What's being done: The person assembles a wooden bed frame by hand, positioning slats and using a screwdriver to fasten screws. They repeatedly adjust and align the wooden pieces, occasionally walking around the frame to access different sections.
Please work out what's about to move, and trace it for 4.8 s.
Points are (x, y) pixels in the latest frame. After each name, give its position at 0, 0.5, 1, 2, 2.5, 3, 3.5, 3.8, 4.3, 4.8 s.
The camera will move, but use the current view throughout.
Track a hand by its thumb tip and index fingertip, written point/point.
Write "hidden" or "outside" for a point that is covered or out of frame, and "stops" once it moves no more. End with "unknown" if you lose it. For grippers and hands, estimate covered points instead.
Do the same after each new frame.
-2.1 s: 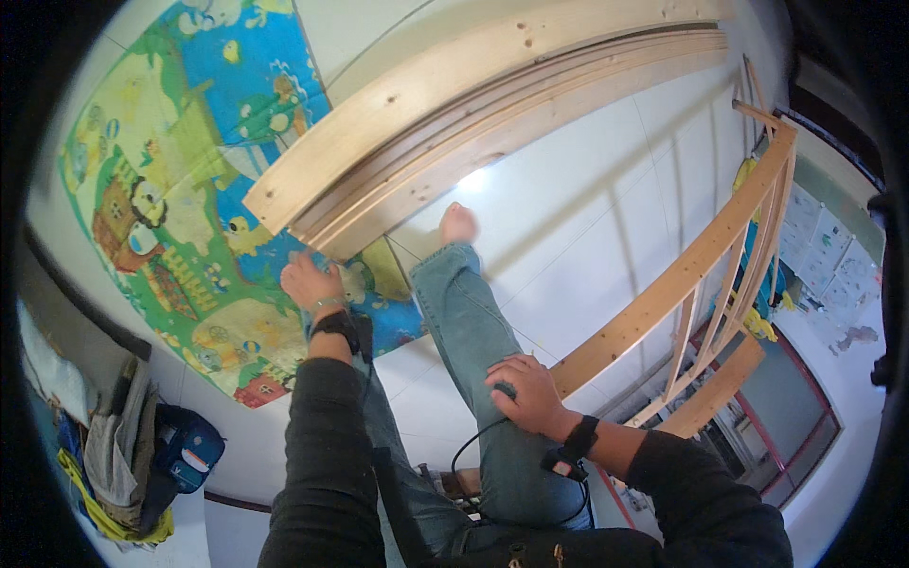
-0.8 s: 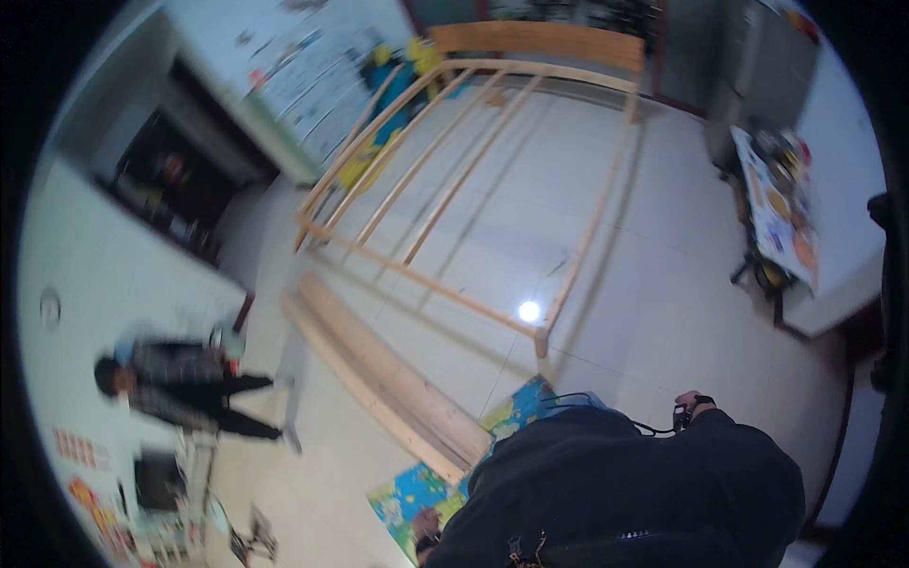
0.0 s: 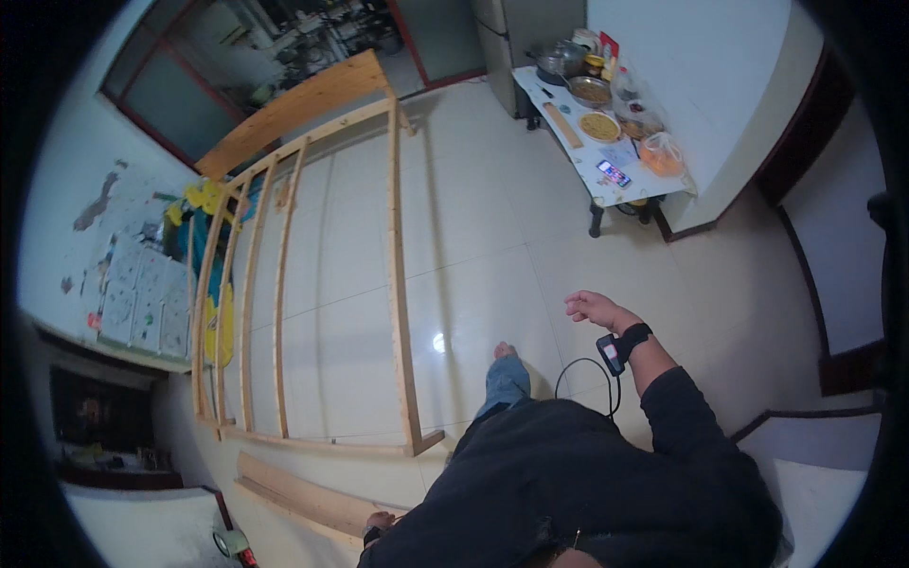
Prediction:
yellow and black screwdriver: (545, 92) (545, 92) (545, 92) (545, 92) (545, 92) (545, 92) (545, 92) (543, 91) (506, 86) (470, 56)
left hand: (394, 513)/(390, 512) (402, 333)/(397, 329) (422, 273)/(421, 276) (417, 209)/(413, 213) (402, 230)/(398, 235) (409, 258)/(405, 262) (434, 211)/(433, 221) (456, 181)/(451, 194) (473, 187)/(471, 199) (428, 177)/(426, 184)
right hand: (574, 305)/(569, 305) (686, 379)/(689, 379) (630, 213)/(630, 215) (614, 189)/(622, 174) (618, 187)/(633, 173) (562, 162)/(563, 163) (551, 117)/(561, 113) (555, 110)/(560, 109) (518, 102)/(527, 106) (484, 65)/(489, 69)

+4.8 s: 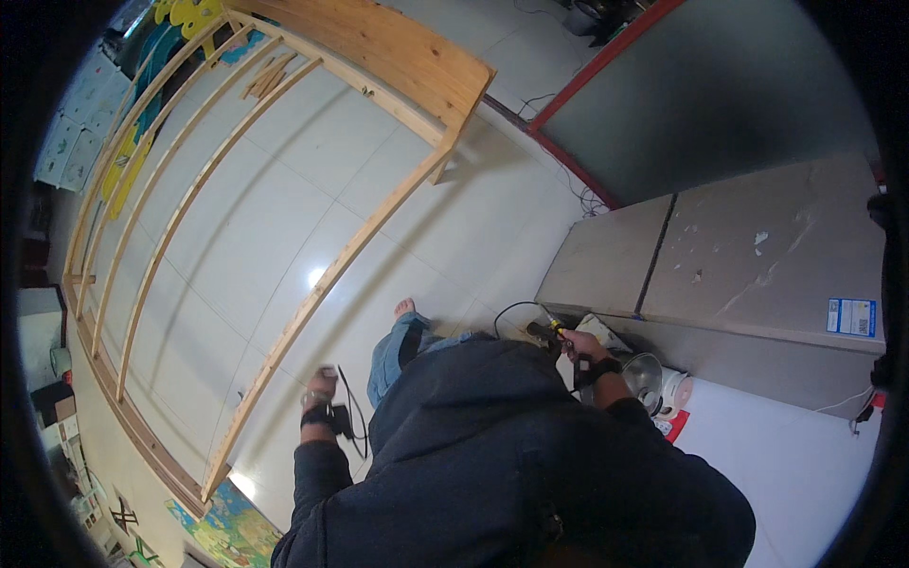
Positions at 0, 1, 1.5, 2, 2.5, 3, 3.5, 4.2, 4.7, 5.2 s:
yellow and black screwdriver: (560, 331) (620, 149) (589, 88) (549, 25) (547, 30) (544, 42) (545, 45) (548, 36) outside outside
left hand: (334, 375)/(329, 370) (423, 77)/(397, 78) (440, 80)/(414, 66) (439, 93)/(411, 89) (445, 93)/(421, 91) (442, 88)/(426, 95) (442, 92)/(433, 107) (447, 114)/(438, 124) (329, 51)/(311, 55) (402, 74)/(389, 92)
right hand: (562, 329)/(559, 340) (610, 160)/(610, 168) (587, 107)/(589, 114) (548, 46)/(552, 50) (547, 44)/(549, 50) (545, 57)/(549, 61) (547, 61)/(553, 65) (546, 52)/(549, 55) (484, 0)/(487, 4) outside

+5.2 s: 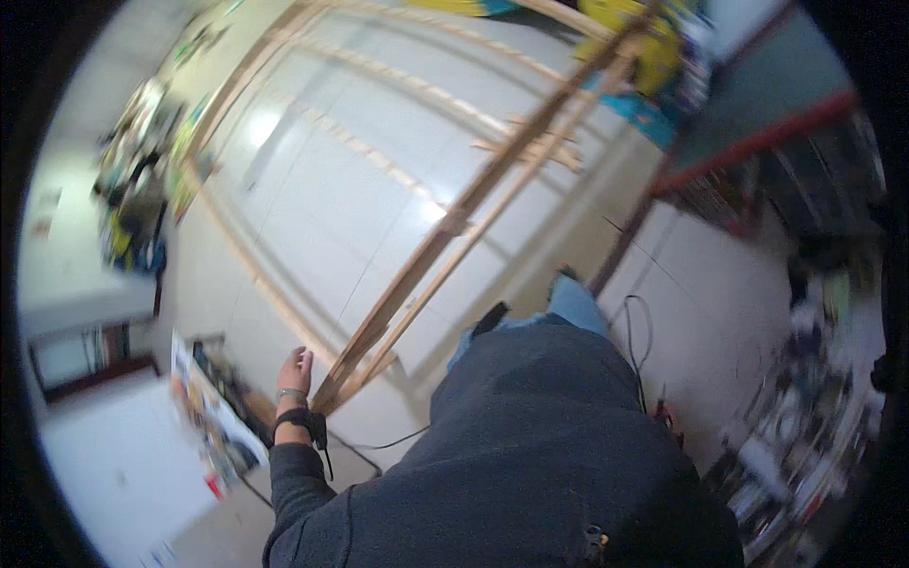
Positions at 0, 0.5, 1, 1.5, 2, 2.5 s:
yellow and black screwdriver: (633, 388) (687, 286) (641, 200) (690, 165) (710, 160) (688, 107)
left hand: (321, 367)/(307, 353) (431, 449)/(428, 428) (495, 282)/(493, 266) (517, 180)/(495, 152) (531, 151)/(524, 147) (520, 153)/(510, 154)
right hand: (670, 405)/(662, 403) (692, 288)/(688, 296) (654, 208)/(650, 212) (695, 170)/(693, 173) (719, 164)/(714, 169) (697, 108)/(692, 108)

